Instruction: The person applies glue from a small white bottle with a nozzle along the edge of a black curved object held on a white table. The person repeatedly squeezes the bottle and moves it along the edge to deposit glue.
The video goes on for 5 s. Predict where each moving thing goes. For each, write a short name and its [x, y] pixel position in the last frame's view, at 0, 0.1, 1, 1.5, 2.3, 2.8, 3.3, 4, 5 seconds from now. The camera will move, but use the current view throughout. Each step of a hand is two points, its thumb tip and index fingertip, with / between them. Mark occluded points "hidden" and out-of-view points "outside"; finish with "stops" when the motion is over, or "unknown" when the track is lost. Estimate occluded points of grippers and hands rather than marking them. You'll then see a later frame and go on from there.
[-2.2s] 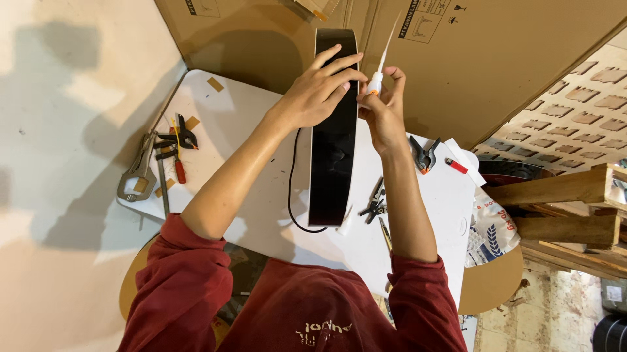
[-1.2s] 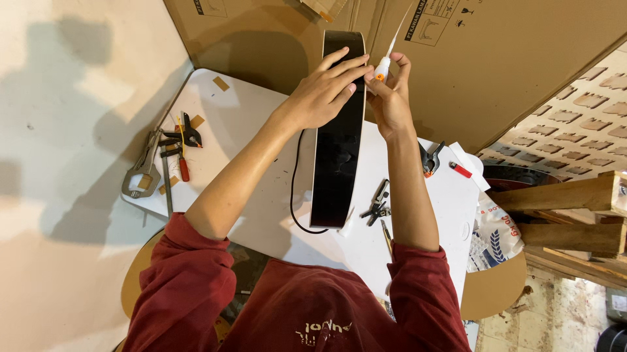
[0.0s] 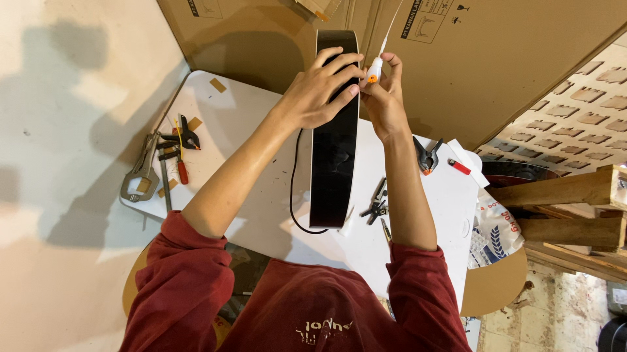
small white glue bottle with long nozzle: [374, 71] [373, 70] [446, 104] [451, 93] stops
right hand: [361, 85]/[382, 59] [360, 83]/[380, 58] [451, 108]/[443, 103] [453, 96]/[443, 97] [451, 97]/[437, 95] [450, 96]/[438, 94] [454, 95]/[441, 94] [454, 97]/[441, 97] [447, 100]/[438, 97]

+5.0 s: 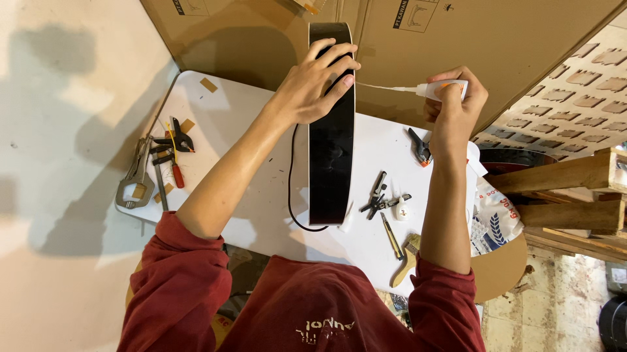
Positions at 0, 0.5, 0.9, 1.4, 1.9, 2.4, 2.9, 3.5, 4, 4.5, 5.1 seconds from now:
black curved object with light wooden edges: [331, 124] [331, 125] [331, 126] [329, 126] [331, 127] [330, 127] [330, 127] [332, 127] [334, 141] [333, 135] [329, 134]
small white glue bottle with long nozzle: [445, 90] [446, 91] [465, 95] [446, 104] [446, 108] [439, 115] [439, 116] [390, 195] [382, 197] [382, 197] [410, 170]
left hand: [353, 78]/[358, 70] [353, 79]/[357, 71] [353, 79]/[357, 71] [352, 79]/[356, 71] [352, 79]/[356, 72] [353, 80]/[357, 72] [353, 81]/[357, 72] [356, 88]/[358, 76] [363, 142]/[359, 109] [359, 182]/[355, 149] [349, 150]/[358, 124]
right hand: [442, 92]/[433, 90] [444, 92]/[434, 91] [462, 95]/[456, 91] [436, 101]/[458, 96] [434, 99]/[435, 100] [425, 105]/[425, 106] [426, 108]/[426, 108] [384, 188]/[382, 192] [350, 226]/[339, 226] [353, 202]/[349, 205] [398, 167]/[400, 165]

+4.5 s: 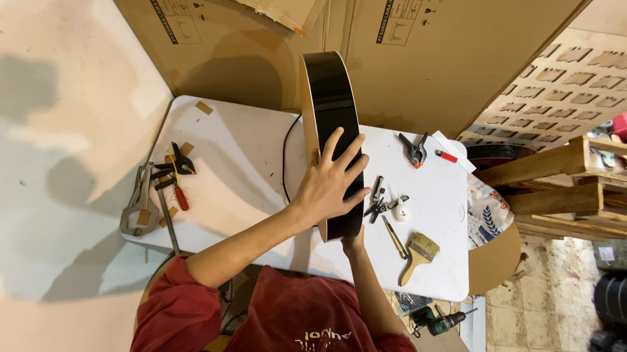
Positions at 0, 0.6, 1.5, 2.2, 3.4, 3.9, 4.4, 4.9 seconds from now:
black curved object with light wooden edges: [335, 147] [338, 148] [343, 153] [347, 149] [342, 149] [343, 144] [343, 141] [339, 133]
small white glue bottle with long nozzle: [387, 199] [414, 174] [383, 115] [405, 190] [389, 199] [389, 202] [381, 104] [380, 91]
left hand: [370, 189]/[364, 159] [358, 161]/[364, 137] [359, 127]/[358, 107] [367, 110]/[365, 88] [384, 137]/[367, 114] [373, 137]/[368, 107] [365, 141]/[357, 87] [360, 136]/[353, 79]
right hand: [356, 209]/[353, 212] [402, 172]/[403, 170] [361, 118]/[370, 115] [394, 186]/[394, 190] [374, 224]/[369, 229] [383, 206]/[380, 209] [362, 106]/[374, 104] [359, 95]/[371, 92]

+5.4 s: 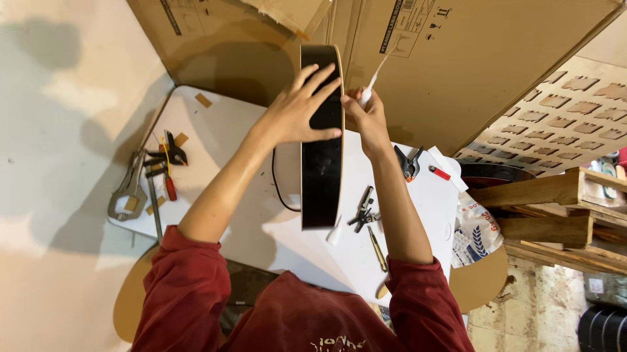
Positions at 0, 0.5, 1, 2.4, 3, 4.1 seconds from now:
left hand: [339, 137]/[342, 80] [341, 143]/[341, 85] [341, 148]/[343, 85] [338, 141]/[347, 94] stops
right hand: [343, 97]/[355, 97] [341, 100]/[356, 95] [347, 98]/[361, 94] [342, 94]/[356, 97] [339, 91]/[354, 96] [340, 111]/[353, 99]

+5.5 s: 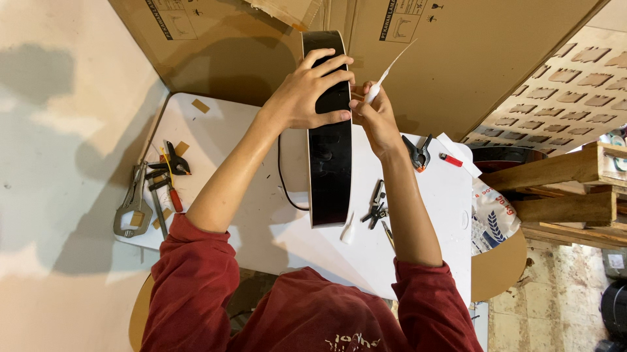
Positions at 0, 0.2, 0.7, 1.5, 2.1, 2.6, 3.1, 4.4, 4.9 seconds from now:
small white glue bottle with long nozzle: [372, 94] [372, 94] [370, 93] [372, 99] [401, 124] [440, 143] [429, 142] stops
left hand: [351, 116]/[352, 83] [352, 116]/[352, 84] [350, 113]/[350, 83] [348, 104]/[352, 82] [349, 103]/[352, 83] [352, 107]/[354, 86] [349, 105]/[355, 85] stops
right hand: [352, 103]/[365, 94] [351, 102]/[365, 94] [349, 102]/[363, 94] [350, 110]/[363, 98] [398, 124]/[396, 122] [440, 148]/[421, 133] [428, 148]/[411, 131] [424, 152]/[407, 133] [425, 152]/[411, 133]

